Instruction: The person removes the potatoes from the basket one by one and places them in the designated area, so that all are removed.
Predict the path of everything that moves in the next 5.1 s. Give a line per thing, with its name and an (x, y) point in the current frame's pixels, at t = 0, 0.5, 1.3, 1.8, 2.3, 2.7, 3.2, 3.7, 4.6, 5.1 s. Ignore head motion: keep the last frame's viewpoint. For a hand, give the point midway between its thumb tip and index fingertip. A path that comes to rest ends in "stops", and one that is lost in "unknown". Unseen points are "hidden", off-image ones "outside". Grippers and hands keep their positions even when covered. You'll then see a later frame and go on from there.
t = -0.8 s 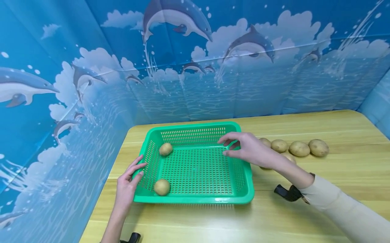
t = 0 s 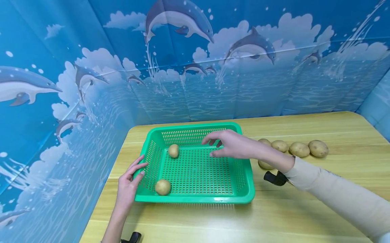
oval yellow-brown potato: (174, 151) (174, 151) (174, 151) (174, 151) (173, 153) (173, 153) (171, 153) (166, 149) (172, 146) (183, 145)
right hand: (211, 151) (198, 151) (179, 147) (178, 148) (178, 154) (177, 157) (175, 155) (171, 152) (176, 149) (184, 148)

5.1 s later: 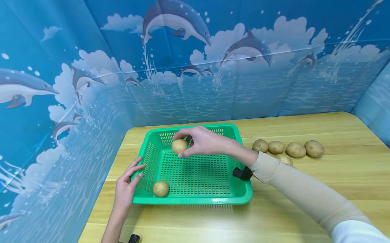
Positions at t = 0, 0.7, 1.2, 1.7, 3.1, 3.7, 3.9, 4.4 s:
oval yellow-brown potato: (179, 146) (193, 148) (207, 150) (225, 156) (281, 163) (296, 165) (301, 166) (307, 167)
right hand: (182, 150) (197, 151) (211, 154) (229, 159) (283, 163) (300, 165) (305, 165) (310, 166)

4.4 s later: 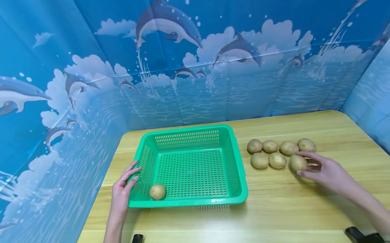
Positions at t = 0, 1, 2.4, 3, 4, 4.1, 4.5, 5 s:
right hand: (302, 162) (299, 164) (302, 159) (274, 150) (215, 163) (210, 164) (192, 167) (171, 169)

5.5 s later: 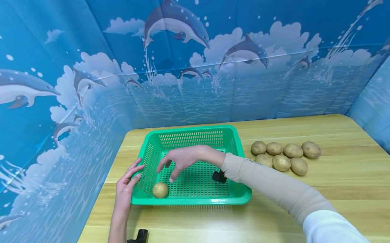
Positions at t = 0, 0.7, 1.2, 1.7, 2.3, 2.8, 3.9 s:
round yellow-brown potato: (160, 190) (158, 190) (158, 189) (163, 189) (166, 183) (172, 171) (188, 152)
right hand: (170, 178) (164, 191) (164, 191) (168, 191) (173, 184) (179, 173) (193, 153)

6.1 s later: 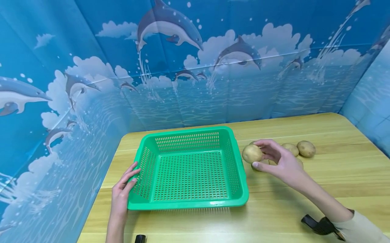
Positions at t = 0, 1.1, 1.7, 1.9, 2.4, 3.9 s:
round yellow-brown potato: (252, 154) (292, 159) (312, 159) (316, 161) (318, 165) hidden
right hand: (260, 153) (300, 158) (321, 159) (324, 161) (325, 165) unknown

